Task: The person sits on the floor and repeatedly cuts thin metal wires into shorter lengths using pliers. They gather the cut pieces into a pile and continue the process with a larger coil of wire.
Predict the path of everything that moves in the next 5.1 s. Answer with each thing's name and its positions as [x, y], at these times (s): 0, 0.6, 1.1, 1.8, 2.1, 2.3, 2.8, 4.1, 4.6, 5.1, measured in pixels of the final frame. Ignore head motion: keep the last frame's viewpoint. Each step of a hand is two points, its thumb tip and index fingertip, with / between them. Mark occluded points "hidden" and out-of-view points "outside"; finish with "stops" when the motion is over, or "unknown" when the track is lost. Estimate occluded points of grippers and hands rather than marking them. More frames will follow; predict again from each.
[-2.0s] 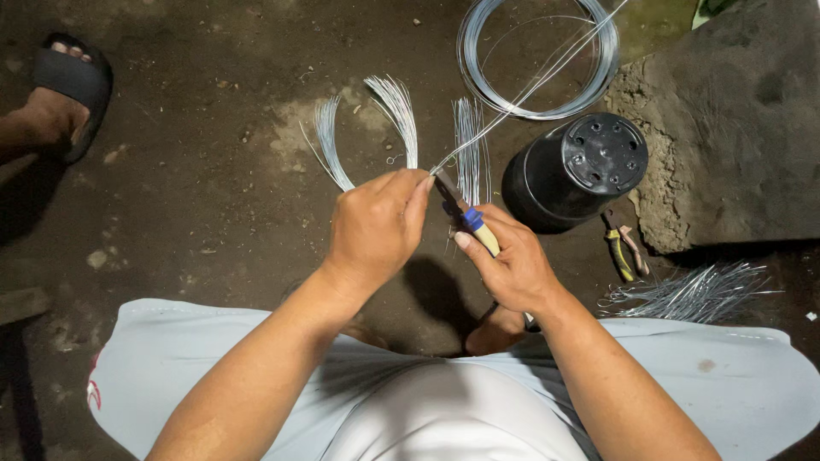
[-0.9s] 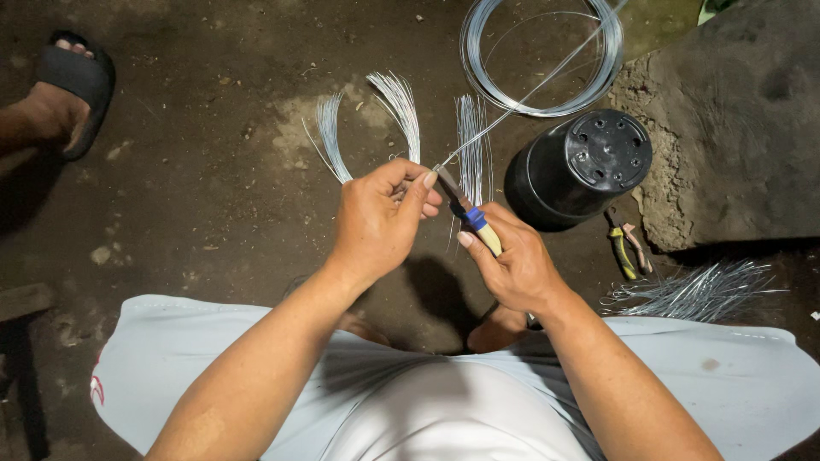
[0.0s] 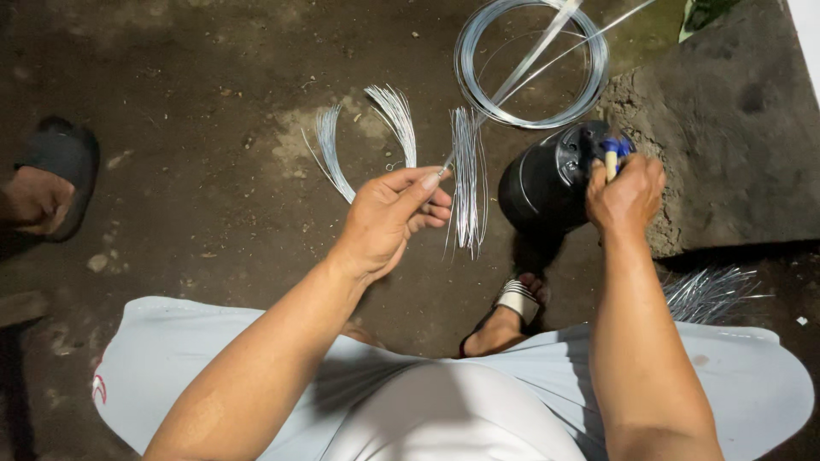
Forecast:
blue and cream handled pliers: [614, 150] [592, 157] stops
long folded wire with looped end: [515, 85] [609, 139] [598, 126] outside hidden hidden hidden hidden hidden hidden
left hand: [430, 181]/[447, 175] [455, 205]/[461, 189] [469, 222]/[474, 225] [469, 237]/[458, 220] [420, 222]/[405, 210] [377, 224]/[363, 212] [389, 236]/[381, 212] [393, 192]/[391, 189] [389, 193]/[388, 187] [419, 192]/[418, 192]
right hand: [596, 164]/[620, 164] [528, 190]/[520, 165] [504, 189]/[486, 197] outside [766, 300]/[753, 307] [746, 284]/[741, 289] [608, 214]/[612, 187] [439, 218]/[444, 220] [430, 226]/[433, 226] [448, 182]/[444, 188]

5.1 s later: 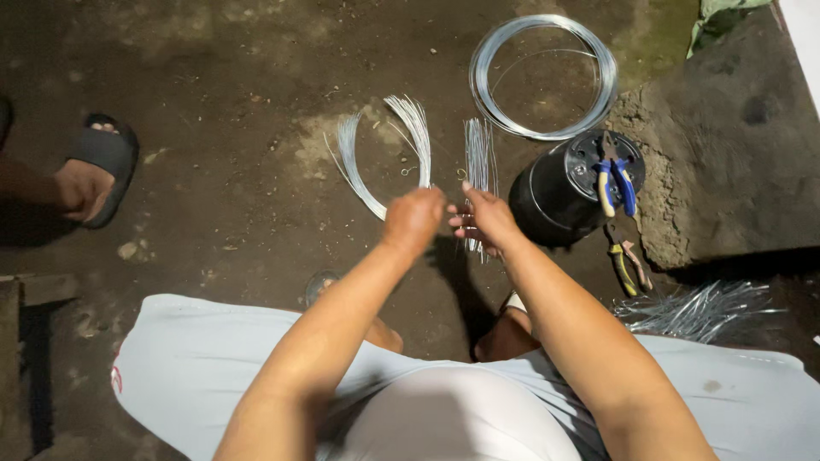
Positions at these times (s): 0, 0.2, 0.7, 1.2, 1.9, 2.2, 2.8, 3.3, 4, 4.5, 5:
long thin wire strand: hidden [467, 235] [482, 265] [468, 294] [446, 319] [471, 209] [474, 213] [416, 233] [413, 210] [416, 216] [444, 194]
left hand: [438, 200]/[438, 200] [463, 224]/[460, 218] [364, 155]/[339, 127] [364, 154]/[380, 151] [422, 175]/[432, 171] [459, 208]/[461, 202] [467, 220]/[469, 211] [396, 165]/[407, 166] [286, 134]/[302, 142] [237, 150]/[263, 160] [376, 165]/[356, 149]
right hand: [466, 191]/[463, 197] [486, 182]/[483, 170] [538, 204]/[545, 173] [505, 222]/[499, 198] [443, 290]/[431, 282] [484, 211]/[492, 193] [484, 213]/[488, 204] [426, 260]/[428, 239] [501, 243]/[510, 234] [524, 248]/[534, 243] [508, 222]/[508, 225]

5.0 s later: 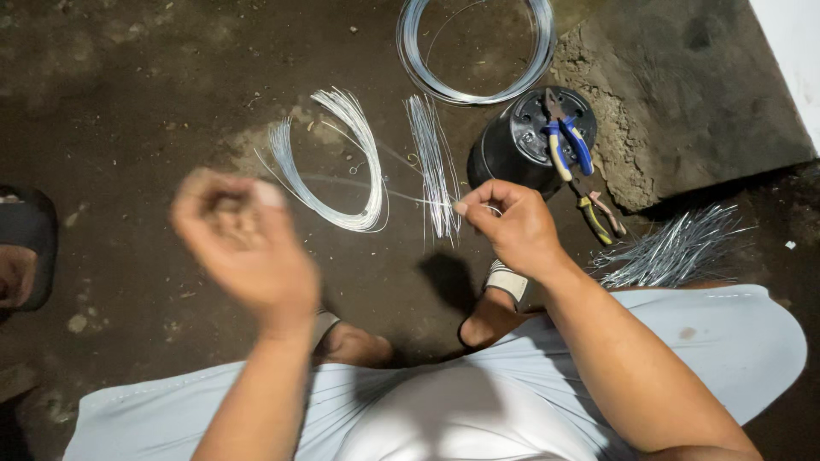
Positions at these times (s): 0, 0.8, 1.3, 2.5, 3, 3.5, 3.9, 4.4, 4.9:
long thin wire strand: [384, 193] [402, 222] [399, 219] [307, 204] [388, 168] [296, 270] [343, 132] [345, 141] [423, 244]
left hand: [277, 197]/[247, 184] [412, 226]/[416, 223] [416, 232]/[417, 232] [422, 253]/[421, 252] [420, 246]/[417, 260] [424, 259]/[421, 252] [423, 248]/[422, 262] [411, 243]/[417, 211] [419, 253]/[423, 236]
right hand: [460, 209]/[461, 212] [436, 230]/[430, 235] [435, 234]/[434, 239] [441, 248]/[440, 258] [440, 264]/[439, 243] [443, 250]/[440, 259] [438, 257]/[438, 251] [435, 237]/[439, 228] [442, 247]/[473, 260]

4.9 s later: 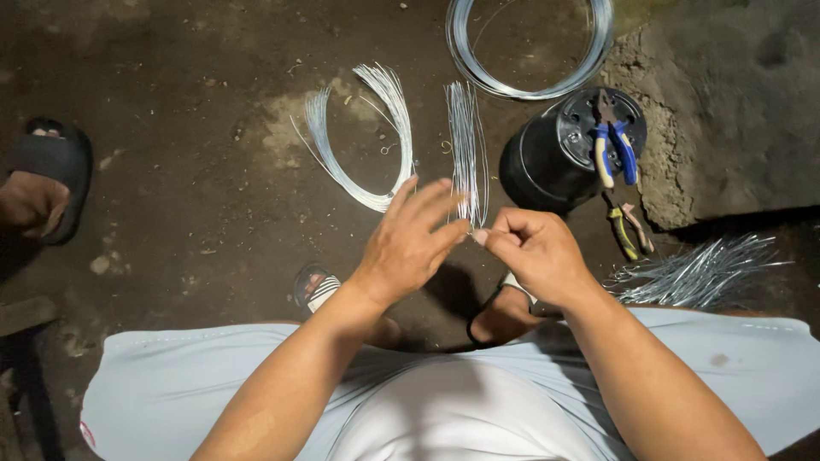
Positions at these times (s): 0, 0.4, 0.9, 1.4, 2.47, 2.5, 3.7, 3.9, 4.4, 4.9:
long thin wire strand: [461, 232] [544, 232] [561, 221] [373, 101] [403, 80] [402, 78] [496, 110] [522, 146] [537, 171] [536, 177]
short thin wire piece: hidden hidden hidden hidden hidden hidden [553, 174] [577, 164] [561, 197] [548, 205]
left hand: [457, 240]/[465, 224] [463, 254]/[468, 248] [469, 267]/[474, 266] [372, 172]/[393, 177] [390, 181]/[410, 187] [390, 180]/[410, 186] [411, 211]/[421, 191] [427, 224]/[440, 203] [440, 237]/[453, 230] [444, 240]/[456, 250]
right hand: [479, 237]/[509, 256] [647, 179]/[648, 212] [698, 115]/[690, 149] [486, 210]/[483, 208] [478, 253]/[482, 252] [478, 250]/[483, 249] [600, 160]/[593, 162] [620, 143]/[610, 145] [637, 138]/[625, 143] [640, 132]/[628, 128]

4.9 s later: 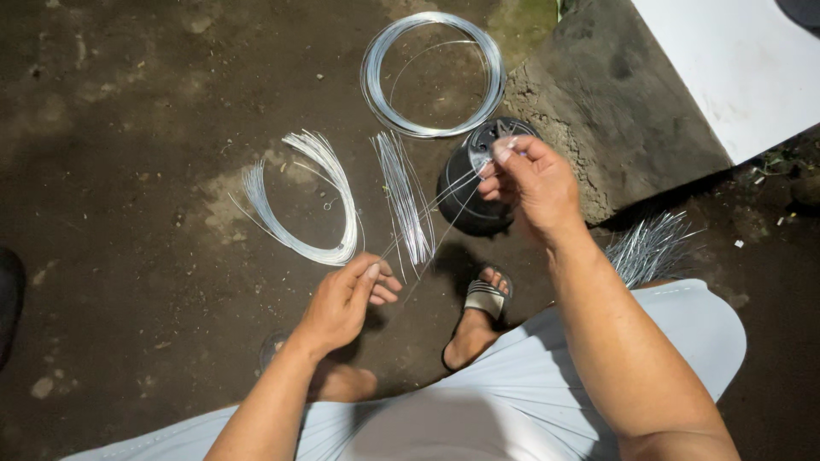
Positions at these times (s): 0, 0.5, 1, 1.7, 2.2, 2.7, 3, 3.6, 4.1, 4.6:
long thin wire strand: [437, 200] [433, 208] [427, 208] [414, 212] [376, 252] [368, 261] [373, 260] [362, 257] [363, 264] [373, 273]
short thin wire piece: [455, 220] [455, 193] [442, 197] [453, 186] [396, 226] [397, 232] [399, 234] [388, 243] [387, 261] [400, 265]
left hand: [374, 268]/[390, 275] [390, 273]/[410, 280] [390, 269]/[411, 275] [374, 270]/[381, 268] [381, 249]/[381, 245] [382, 254]/[382, 239] [386, 252]/[384, 241] [377, 252]/[378, 250] [381, 262]/[380, 254] [391, 276]/[393, 272]
right hand: [504, 151]/[496, 149] [490, 136]/[486, 142] [485, 132]/[483, 132] [463, 171]/[459, 173] [398, 234]/[393, 239] [413, 224]/[407, 231] [435, 208]/[422, 217] [408, 249]/[402, 241] [404, 275]/[399, 263] [408, 270]/[403, 274]

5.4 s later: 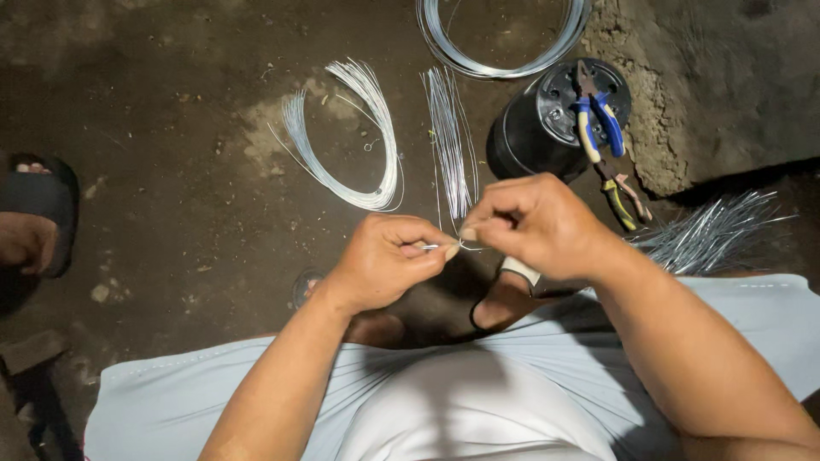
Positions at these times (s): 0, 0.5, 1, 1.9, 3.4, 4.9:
long thin wire strand: [429, 247] [418, 228] [429, 228] [435, 233] [437, 240] [428, 249]
short thin wire piece: [461, 243] [448, 221] [449, 222] [457, 227] [459, 237] [445, 241]
left hand: [448, 252]/[451, 247] [430, 229]/[438, 218] [435, 230]/[439, 217] [442, 235]/[447, 224] [440, 246]/[443, 236] [434, 254]/[432, 250]
right hand: [478, 235]/[474, 234] [460, 233]/[450, 238] [458, 237]/[458, 234] [465, 230]/[466, 245] [462, 238]/[464, 248] [455, 248]/[456, 259]

